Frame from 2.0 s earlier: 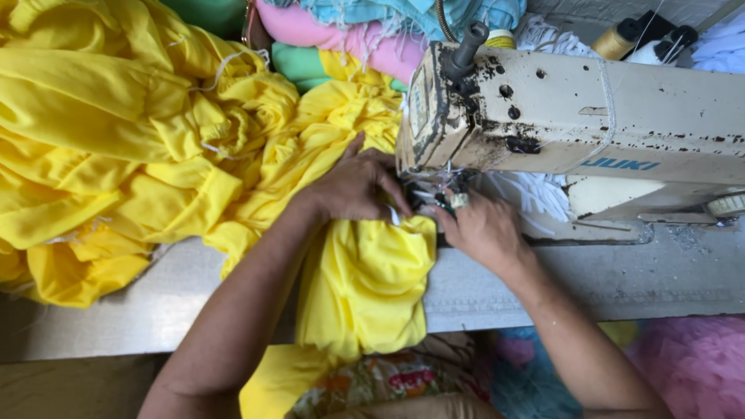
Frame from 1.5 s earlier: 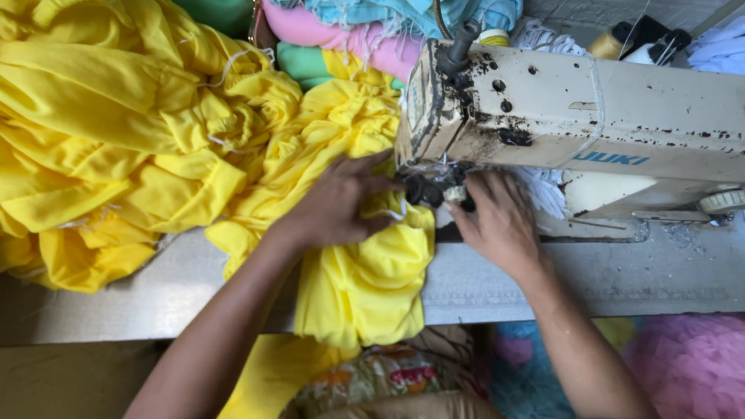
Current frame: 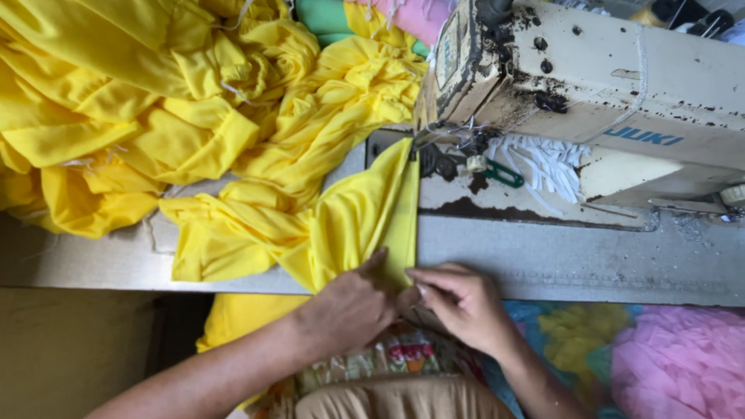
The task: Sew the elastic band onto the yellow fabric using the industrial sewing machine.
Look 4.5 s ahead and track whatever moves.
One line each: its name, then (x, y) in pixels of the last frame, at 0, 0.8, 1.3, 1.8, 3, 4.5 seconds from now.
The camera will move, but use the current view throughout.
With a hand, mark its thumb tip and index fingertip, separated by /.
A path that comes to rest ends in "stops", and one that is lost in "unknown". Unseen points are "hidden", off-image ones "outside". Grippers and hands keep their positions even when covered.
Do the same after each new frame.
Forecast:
yellow fabric piece: (343, 223) (297, 209) (304, 184) (315, 217) (301, 211) (347, 232)
white elastic band: hidden (393, 220) (404, 229) (416, 240) hidden (419, 231)
left hand: (394, 315)/(415, 289) (392, 192)/(401, 177) (363, 202)/(373, 178) (405, 212)/(392, 204) (402, 231)/(418, 216) (417, 338)/(431, 283)
right hand: (421, 289)/(413, 269) (413, 232)/(403, 227) (397, 209)/(395, 183) (411, 296)/(413, 291) (417, 265)/(403, 261) (429, 285)/(424, 259)

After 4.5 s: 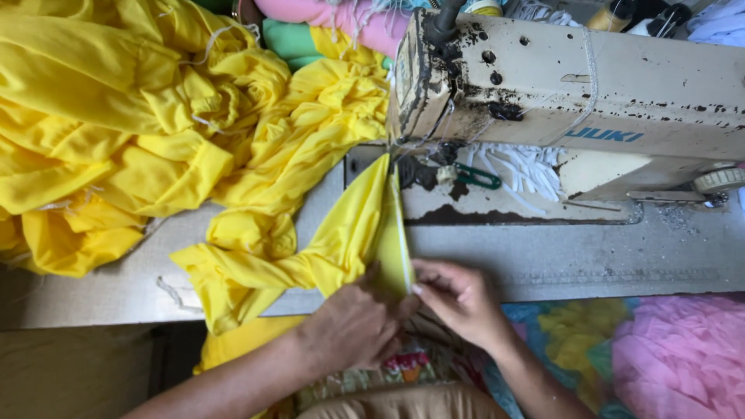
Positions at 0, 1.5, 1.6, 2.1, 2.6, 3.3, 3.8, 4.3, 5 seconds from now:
yellow fabric piece: (332, 244) (335, 172) (339, 166) (325, 147) (316, 149) (355, 254) (340, 240) (321, 205) (321, 234)
white elastic band: (402, 239) (381, 191) (381, 191) (381, 191) (381, 191) hidden hidden hidden hidden
left hand: (408, 343)/(418, 288) (329, 175)/(345, 162) (332, 172)/(347, 161) (316, 167)/(330, 153) (318, 183)/(317, 177) (434, 378)/(417, 359) (409, 264)/(431, 246) (400, 216)/(408, 205) (399, 257)/(428, 231)
right hand: (416, 290)/(409, 265) (447, 365)/(451, 342) unknown

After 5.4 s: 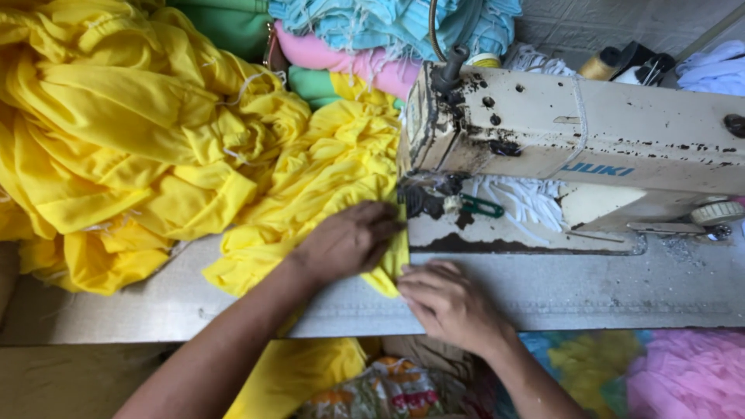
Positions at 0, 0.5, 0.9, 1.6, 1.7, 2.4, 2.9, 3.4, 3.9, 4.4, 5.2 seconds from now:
yellow fabric piece: (314, 227) (311, 212) (297, 195) (301, 260) stops
yellow fabric piece: hidden hidden hidden (261, 347) (257, 343) (234, 352) outside (413, 366) (407, 306) (412, 320) (406, 334)
left hand: (394, 238)/(408, 224) (391, 239)/(402, 234) (371, 208)/(380, 197) (329, 336)/(329, 328) (342, 330)/(337, 324) (94, 330)/(103, 327) (287, 353)/(295, 348) (392, 285)/(415, 273) (392, 214)/(393, 204) (396, 219)/(398, 207) (451, 344)/(464, 303)
right hand: (405, 297)/(397, 288) (405, 279)/(394, 272) (371, 278)/(359, 235) (344, 334)/(341, 316) (344, 342)/(342, 311) (357, 343)/(356, 313) (406, 394)/(396, 335) (452, 280)/(464, 301) (429, 214)/(439, 222) (490, 203)/(499, 208) (450, 331)/(436, 321)

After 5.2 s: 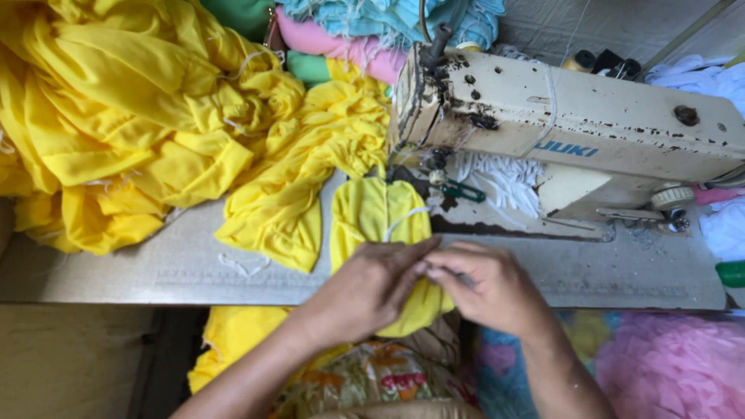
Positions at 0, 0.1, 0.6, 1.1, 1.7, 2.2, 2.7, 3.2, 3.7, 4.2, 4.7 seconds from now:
yellow fabric piece: (384, 239) (384, 239) (384, 239) (384, 239) (384, 239) (384, 239) (387, 241) (394, 232) (397, 247) (406, 253) (428, 253)
white elastic band: (402, 220) (412, 259) (353, 230) (389, 307) (385, 306) (392, 272) (390, 277) (395, 250) (397, 250) (424, 216) (429, 219)
left hand: (431, 270)/(444, 240) (379, 275)/(409, 260) (216, 231)/(209, 228) (365, 271)/(365, 239) (384, 263)/(385, 234) (390, 205)/(387, 201) (387, 215)/(386, 204) (376, 208)/(389, 204) (384, 202)/(389, 200) (430, 231)/(411, 184) (426, 234)/(414, 197)
right hand: (431, 276)/(419, 266) (454, 263)/(449, 255) (483, 237)/(483, 227) (428, 265)/(424, 257) (391, 265)/(388, 257) (403, 212)/(400, 206) (397, 218)/(397, 202) (425, 218)/(399, 209) (422, 218)/(403, 209) (610, 212)/(618, 217) (521, 232)/(527, 228)

